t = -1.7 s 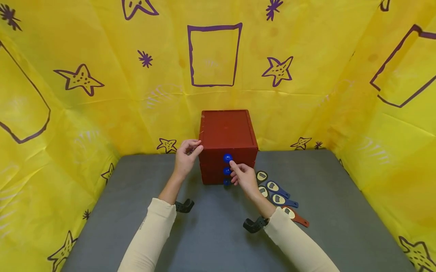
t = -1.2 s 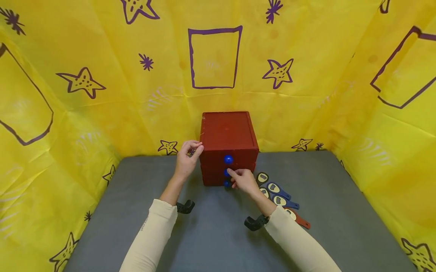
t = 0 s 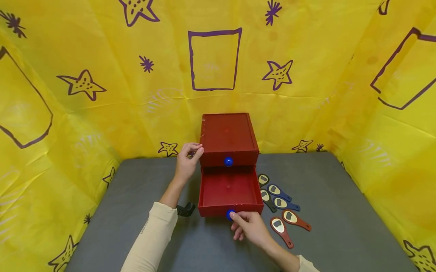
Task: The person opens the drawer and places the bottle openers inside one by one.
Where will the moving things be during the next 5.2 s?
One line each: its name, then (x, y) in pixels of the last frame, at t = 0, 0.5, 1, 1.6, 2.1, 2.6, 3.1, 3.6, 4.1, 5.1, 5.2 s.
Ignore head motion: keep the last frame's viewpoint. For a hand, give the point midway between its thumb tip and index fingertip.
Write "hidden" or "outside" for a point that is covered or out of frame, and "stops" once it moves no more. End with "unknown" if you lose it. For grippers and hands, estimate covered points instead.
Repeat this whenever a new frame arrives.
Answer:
blue bottle opener: (279, 192) (279, 192) (279, 192) (279, 192) (279, 192) (279, 191) (279, 189) (284, 173) (289, 159) (234, 175) (231, 178)
right hand: (227, 220) (226, 227) (258, 237) (279, 190) (284, 197) (285, 197) (285, 196) (289, 181) (295, 170) (240, 184) (236, 187)

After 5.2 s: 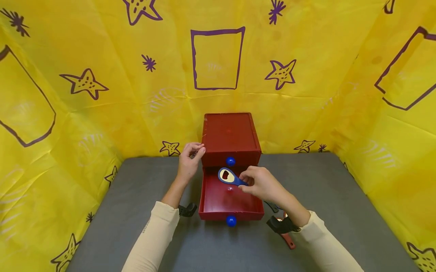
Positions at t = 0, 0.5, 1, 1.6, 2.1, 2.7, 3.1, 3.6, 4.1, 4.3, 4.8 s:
blue bottle opener: (233, 178) (222, 192) (218, 204) stops
blue bottle opener: (288, 205) (288, 205) (288, 205) (288, 205) (288, 205) (288, 205) (288, 205) (288, 206) (289, 200) (289, 200) (286, 196)
right hand: (238, 188) (226, 200) (220, 209) (231, 193) (260, 183) (278, 189) (287, 199) (293, 209) (293, 207) (292, 207) (289, 204)

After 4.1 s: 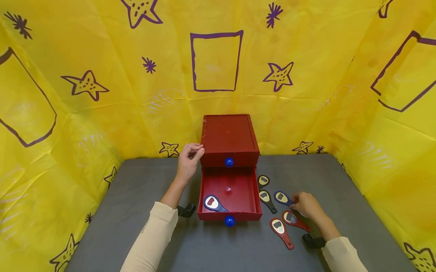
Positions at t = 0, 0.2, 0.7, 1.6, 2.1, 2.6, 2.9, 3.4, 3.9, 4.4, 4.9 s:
blue bottle opener: (285, 199) (286, 200) (282, 195) (282, 178) (277, 170) (265, 164) (254, 165) (236, 179) (227, 188) (225, 191) (221, 190)
right hand: (291, 207) (290, 207) (287, 204) (286, 186) (282, 179) (270, 173) (259, 174) (242, 186) (231, 195) (228, 198) (223, 193)

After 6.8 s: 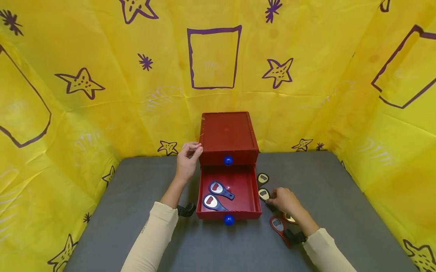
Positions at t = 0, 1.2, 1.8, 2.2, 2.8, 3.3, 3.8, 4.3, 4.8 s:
black bottle opener: (266, 197) (271, 193) (273, 170) (253, 172) (236, 179) (234, 184) stops
right hand: (268, 203) (275, 202) (278, 180) (258, 182) (240, 188) (238, 189) (237, 189) (234, 225) (226, 241)

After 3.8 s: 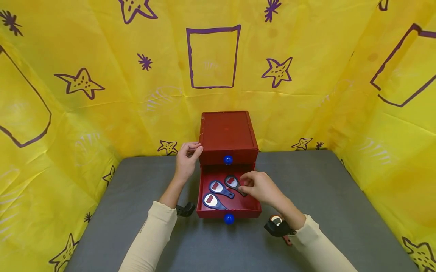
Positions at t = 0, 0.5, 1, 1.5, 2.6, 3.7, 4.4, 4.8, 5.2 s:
red middle drawer with blue knob: (229, 193) (229, 193) (229, 193) (228, 192) (229, 170) stops
red bottom drawer with blue knob: hidden hidden hidden hidden (225, 182) (228, 194) (228, 199) stops
right hand: (237, 188) (234, 224) (226, 240) (221, 222) (223, 179) (224, 214) (225, 228) (239, 230) (259, 195)

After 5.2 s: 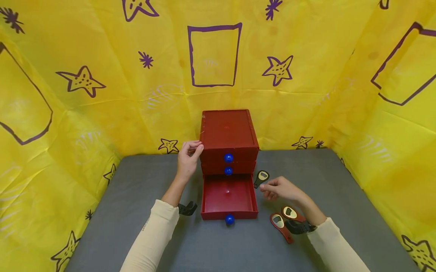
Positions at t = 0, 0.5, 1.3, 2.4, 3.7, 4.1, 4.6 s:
black bottle opener: (261, 178) (259, 177) (264, 177) (272, 145) (217, 202) stops
right hand: (260, 193) (258, 182) (267, 185) (274, 157) (221, 209) (225, 202) (257, 209)

